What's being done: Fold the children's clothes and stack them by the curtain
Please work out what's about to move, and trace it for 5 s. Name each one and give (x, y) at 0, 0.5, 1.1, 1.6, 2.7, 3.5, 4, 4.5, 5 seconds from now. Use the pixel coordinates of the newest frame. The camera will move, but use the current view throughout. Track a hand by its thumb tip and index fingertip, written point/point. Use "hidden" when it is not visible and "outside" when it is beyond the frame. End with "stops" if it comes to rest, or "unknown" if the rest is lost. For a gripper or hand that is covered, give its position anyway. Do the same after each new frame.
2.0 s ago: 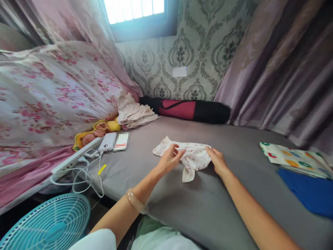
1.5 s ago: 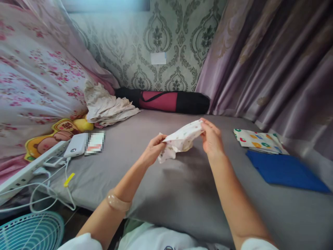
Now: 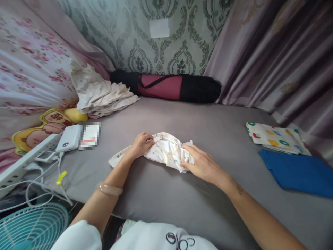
white patterned baby shirt: (165, 151) (170, 147) (176, 139) (191, 106) (189, 119) (192, 96) (187, 105) (192, 105) (187, 113)
left hand: (154, 142)/(154, 141) (152, 143)/(153, 140) (148, 120)/(145, 117) (157, 67)/(155, 67) (165, 87)/(159, 90) (161, 75)/(158, 77) (166, 72)/(162, 75) (174, 77)/(170, 80) (178, 80)/(174, 81)
right hand: (184, 162)/(181, 147) (197, 135)/(195, 135) (209, 121)/(206, 118) unknown

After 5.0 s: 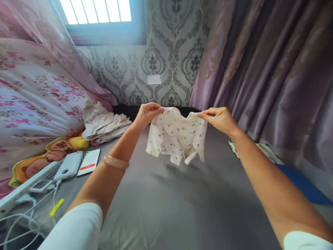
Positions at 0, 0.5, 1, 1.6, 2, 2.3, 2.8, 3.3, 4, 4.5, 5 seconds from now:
white patterned baby shirt: (176, 135) (181, 131) (185, 129) (178, 152) (178, 174) (175, 173) (174, 170) (174, 166) (173, 162) stops
left hand: (168, 114)/(165, 114) (162, 113)/(160, 116) (160, 108)/(157, 109) (149, 121)/(151, 121) (140, 125)/(144, 122) (157, 143)/(156, 146) (160, 143)/(160, 144) (161, 140)/(160, 141) (140, 154)/(134, 157) (137, 153)/(135, 154) (134, 147)/(136, 147)
right hand: (200, 111)/(200, 112) (204, 110)/(204, 111) (213, 101)/(210, 104) (216, 123)/(214, 123) (226, 133)/(221, 131) (191, 142)/(191, 143) (188, 145)/(188, 147) (188, 142)/(188, 144) (206, 162)/(212, 164) (213, 156)/(215, 156) (221, 155)/(220, 149)

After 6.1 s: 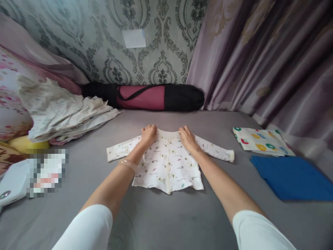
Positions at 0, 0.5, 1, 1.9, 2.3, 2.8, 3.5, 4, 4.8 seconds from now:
left hand: (155, 131)/(157, 130) (185, 138)/(190, 136) (196, 143)/(192, 136) (200, 146)/(192, 135) (200, 144)/(193, 135) (197, 140)/(191, 134) (135, 169)/(131, 174) (141, 175)/(135, 179) (145, 177)/(143, 173)
right hand: (181, 133)/(178, 131) (230, 139)/(231, 146) unknown

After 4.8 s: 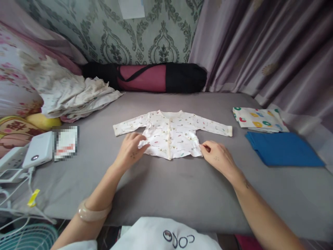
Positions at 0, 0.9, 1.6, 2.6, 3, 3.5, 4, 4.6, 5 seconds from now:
left hand: (150, 146)/(148, 143) (168, 144)/(165, 149) (160, 149)/(166, 151) (202, 130)/(200, 129) (201, 124)/(200, 126) (202, 132)/(201, 126) (202, 137)/(197, 127) (204, 139)/(201, 128) (189, 124)/(187, 118)
right hand: (200, 146)/(200, 151) (183, 138)/(182, 142) (171, 154)/(169, 156) (198, 145)/(198, 148) (198, 149)/(196, 148) (207, 144)/(207, 150) (228, 127)/(229, 127) (233, 126)/(234, 125) (210, 120)/(208, 115)

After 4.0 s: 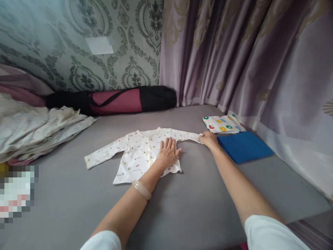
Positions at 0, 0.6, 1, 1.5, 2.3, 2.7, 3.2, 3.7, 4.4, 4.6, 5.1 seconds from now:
white patterned baby shirt: (149, 153) (149, 153) (150, 153) (149, 152) (151, 152) (147, 152) (147, 152) (142, 154) (142, 155) (142, 155) (147, 154)
left hand: (180, 150)/(175, 140) (182, 151)/(178, 141) (165, 140)/(164, 134) (88, 155)/(89, 156) unknown
right hand: (201, 136)/(202, 135) (204, 134)/(205, 133) (184, 133)/(182, 128) (134, 139)/(130, 137) (126, 139)/(128, 134) (125, 140)/(129, 133) (125, 140)/(129, 134) (118, 148)/(122, 137) (122, 188)/(117, 185) (156, 172)/(153, 170) (176, 171)/(169, 171)

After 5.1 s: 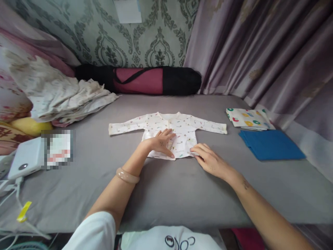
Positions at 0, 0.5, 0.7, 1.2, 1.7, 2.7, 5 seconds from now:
left hand: (175, 158)/(176, 135) (174, 158)/(176, 135) (174, 139)/(173, 130) (148, 119)/(141, 115) (126, 120)/(119, 116) (166, 131)/(163, 124) (126, 122)/(118, 119)
right hand: (198, 155)/(190, 154) (204, 156)/(197, 159) (198, 140)/(190, 140) (179, 121)/(183, 116) (210, 122)/(214, 119) (170, 131)/(169, 123) (224, 126)/(228, 126)

